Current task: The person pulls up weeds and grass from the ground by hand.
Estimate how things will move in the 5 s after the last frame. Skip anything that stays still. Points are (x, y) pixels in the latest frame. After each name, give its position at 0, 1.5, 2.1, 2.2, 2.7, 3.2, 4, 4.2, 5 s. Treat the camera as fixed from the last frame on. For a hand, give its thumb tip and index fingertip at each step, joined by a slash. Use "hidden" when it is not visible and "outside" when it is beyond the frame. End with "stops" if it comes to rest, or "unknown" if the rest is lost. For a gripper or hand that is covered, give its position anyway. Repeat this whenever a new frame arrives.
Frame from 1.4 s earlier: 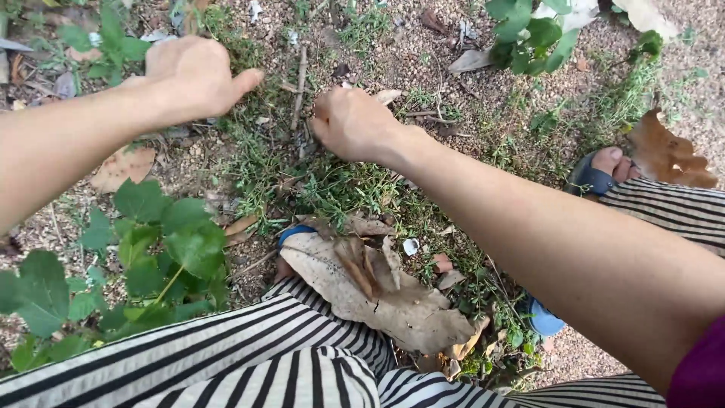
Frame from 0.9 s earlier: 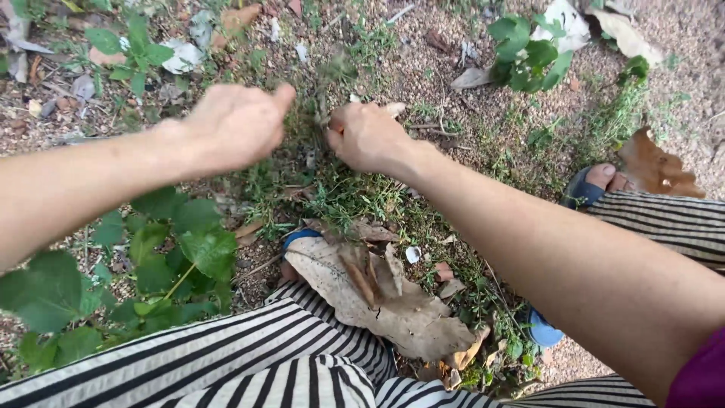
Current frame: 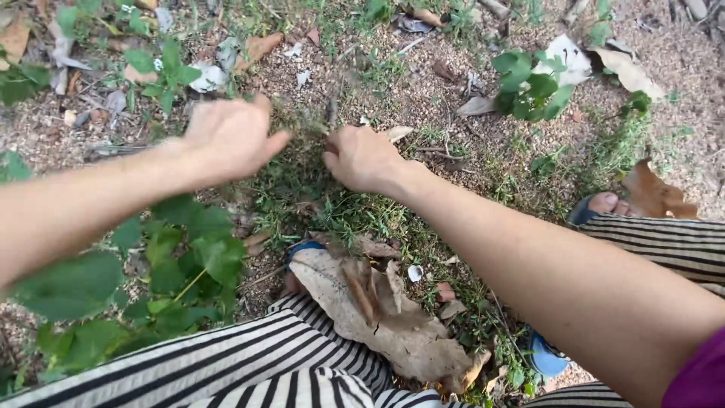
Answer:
left hand: (288, 138)/(259, 123) (263, 184)/(240, 184) (284, 176)/(273, 170) (279, 187)/(266, 179) (240, 112)/(228, 96) (226, 164)/(189, 144) (249, 158)/(218, 134) (253, 161)/(245, 159) (266, 157)/(251, 153)
right hand: (330, 155)/(340, 159) (296, 143)/(299, 108) (295, 104)/(283, 82) (277, 111)/(257, 83) (272, 116)/(277, 112) (273, 120)/(227, 81) (290, 128)/(262, 74) (265, 123)/(257, 94) (293, 121)/(293, 107)

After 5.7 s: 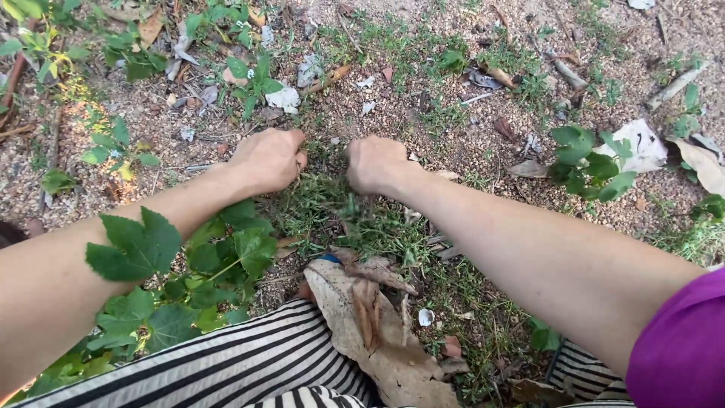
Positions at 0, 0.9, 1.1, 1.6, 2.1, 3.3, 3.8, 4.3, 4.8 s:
left hand: (303, 158)/(294, 154) (341, 168)/(329, 170) (354, 175)/(341, 178) (284, 159)/(284, 157) (330, 157)/(289, 157) (312, 146)/(295, 152) (306, 148)/(295, 132) (325, 136)/(313, 120) (343, 167)/(336, 162)
right hand: (361, 167)/(367, 173) (365, 167)/(378, 167) (362, 150)/(380, 157) (355, 159)/(366, 157) (371, 141)/(384, 146) (356, 155)/(367, 150) (360, 148)/(369, 146) (357, 153)/(374, 146) (357, 155)/(353, 142)

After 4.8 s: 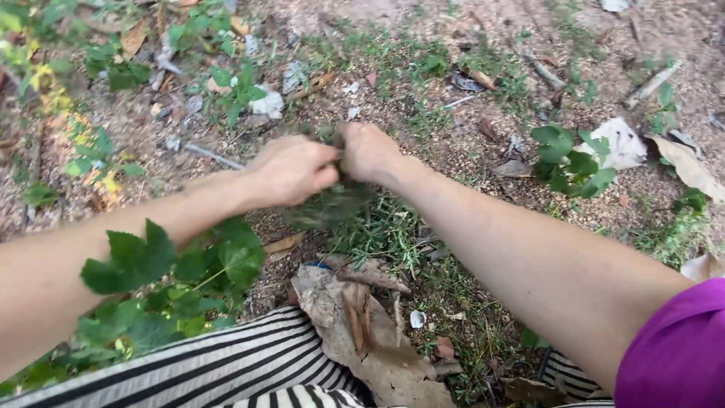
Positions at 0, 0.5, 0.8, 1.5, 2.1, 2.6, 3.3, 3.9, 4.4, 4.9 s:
left hand: (329, 171)/(322, 166) (290, 153)/(283, 150) (305, 169)/(293, 160) (295, 176)/(281, 177) (325, 206)/(316, 203) (391, 143)/(369, 129) (433, 140)/(435, 128) (420, 108)/(429, 87) (439, 134)/(425, 132) (425, 184)/(412, 178)
right hand: (343, 159)/(340, 146) (334, 151)/(335, 141) (331, 209)/(338, 206) (329, 175)/(339, 169) (366, 215)/(374, 213) (479, 159)/(494, 170) (465, 144)/(467, 156) (442, 150)/(448, 171) (463, 151)/(470, 166) (445, 156)/(448, 157)

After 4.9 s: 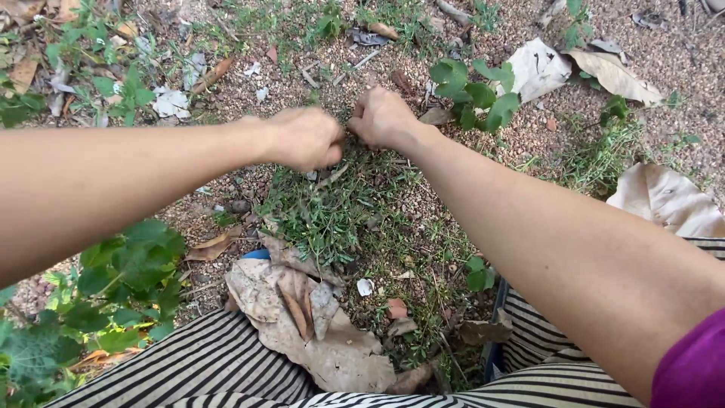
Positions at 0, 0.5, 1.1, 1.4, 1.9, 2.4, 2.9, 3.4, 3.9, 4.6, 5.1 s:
bunch of thin green weeds: (321, 212) (321, 212) (321, 212) (321, 212) (321, 212) (321, 212) (314, 232) (315, 228) (311, 238) (198, 230) (193, 254)
left hand: (330, 154)/(321, 151) (300, 103)/(285, 106) (298, 122)/(265, 112) (306, 142)/(299, 139) (311, 109)/(297, 107) (273, 150)/(245, 144) (308, 210)/(304, 207) (304, 181)/(288, 182) (340, 191)/(284, 197) (179, 211)/(148, 198) (269, 235)/(269, 229)
right hand: (354, 122)/(359, 121) (331, 117)/(337, 120) (334, 131)/(337, 131) (333, 131)/(339, 133) (334, 127)/(338, 127) (328, 132)/(334, 134) (311, 139)/(315, 140) (319, 146)/(326, 144) (333, 129)/(337, 135) (329, 127)/(334, 136) (311, 137)/(315, 140)

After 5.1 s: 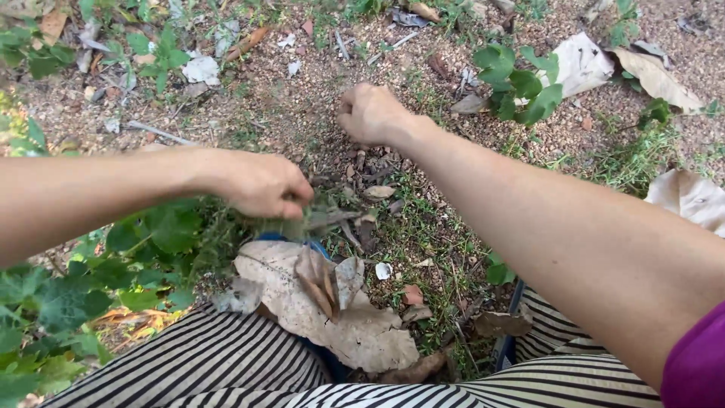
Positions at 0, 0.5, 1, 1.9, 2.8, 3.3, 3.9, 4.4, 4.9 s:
broad-leaved green plant: (518, 83) (518, 83) (518, 83) (518, 83) (518, 83) (518, 83) (518, 83) (518, 83) (564, 76)
whitish dry leaf: (581, 65) (581, 65) (581, 65) (581, 65) (581, 65) (581, 65) (581, 65) (581, 65) (596, 38)
left hand: (296, 207)/(295, 202) (260, 136)/(244, 133) (301, 149)/(268, 127) (338, 182)/(337, 181) (333, 125)/(321, 119) (342, 123)/(331, 122) (354, 105)/(355, 100) (371, 153)/(370, 145) (390, 135)/(384, 133)
right hand: (343, 113)/(346, 117) (333, 126)/(336, 131) (334, 126)/(336, 129) (349, 120)/(349, 121) (405, 112)/(406, 87) (369, 137)/(377, 127) (365, 135)/(373, 120) (412, 128)/(422, 132) (492, 93)/(501, 106)

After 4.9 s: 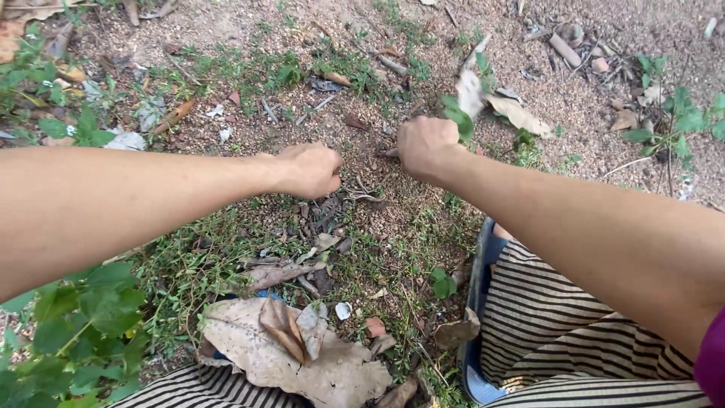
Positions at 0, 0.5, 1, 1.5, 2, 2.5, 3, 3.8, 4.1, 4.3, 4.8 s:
broad-leaved green plant: (455, 118) (421, 190) (413, 186) (342, 227) (328, 201) (308, 164) stops
whitish dry leaf: (469, 91) (446, 203) (432, 248) (340, 291) (320, 249) stops
small green sprig: hidden (439, 121) (439, 121) (439, 121) (439, 121) (408, 127) (377, 133) (354, 128) (351, 128) (338, 130) (334, 129)
left hand: (331, 180)/(325, 179) (350, 164)/(347, 174) (423, 137)/(424, 164) (352, 187)/(359, 201) (338, 158)/(316, 131) (359, 165)/(357, 149) (341, 123)/(320, 103) (310, 119)/(309, 114) (299, 128)/(299, 122) (273, 118)/(274, 105) (262, 106)/(252, 96)
right hand: (407, 135)/(416, 144) (408, 165)/(425, 180) (418, 176)/(423, 184) (348, 221)/(366, 238) (427, 149)/(435, 150) (367, 134)/(369, 141) (372, 142)/(367, 146) (351, 133)/(358, 134) (348, 134)/(353, 133) (335, 138)/(339, 139) (333, 136)/(335, 133)

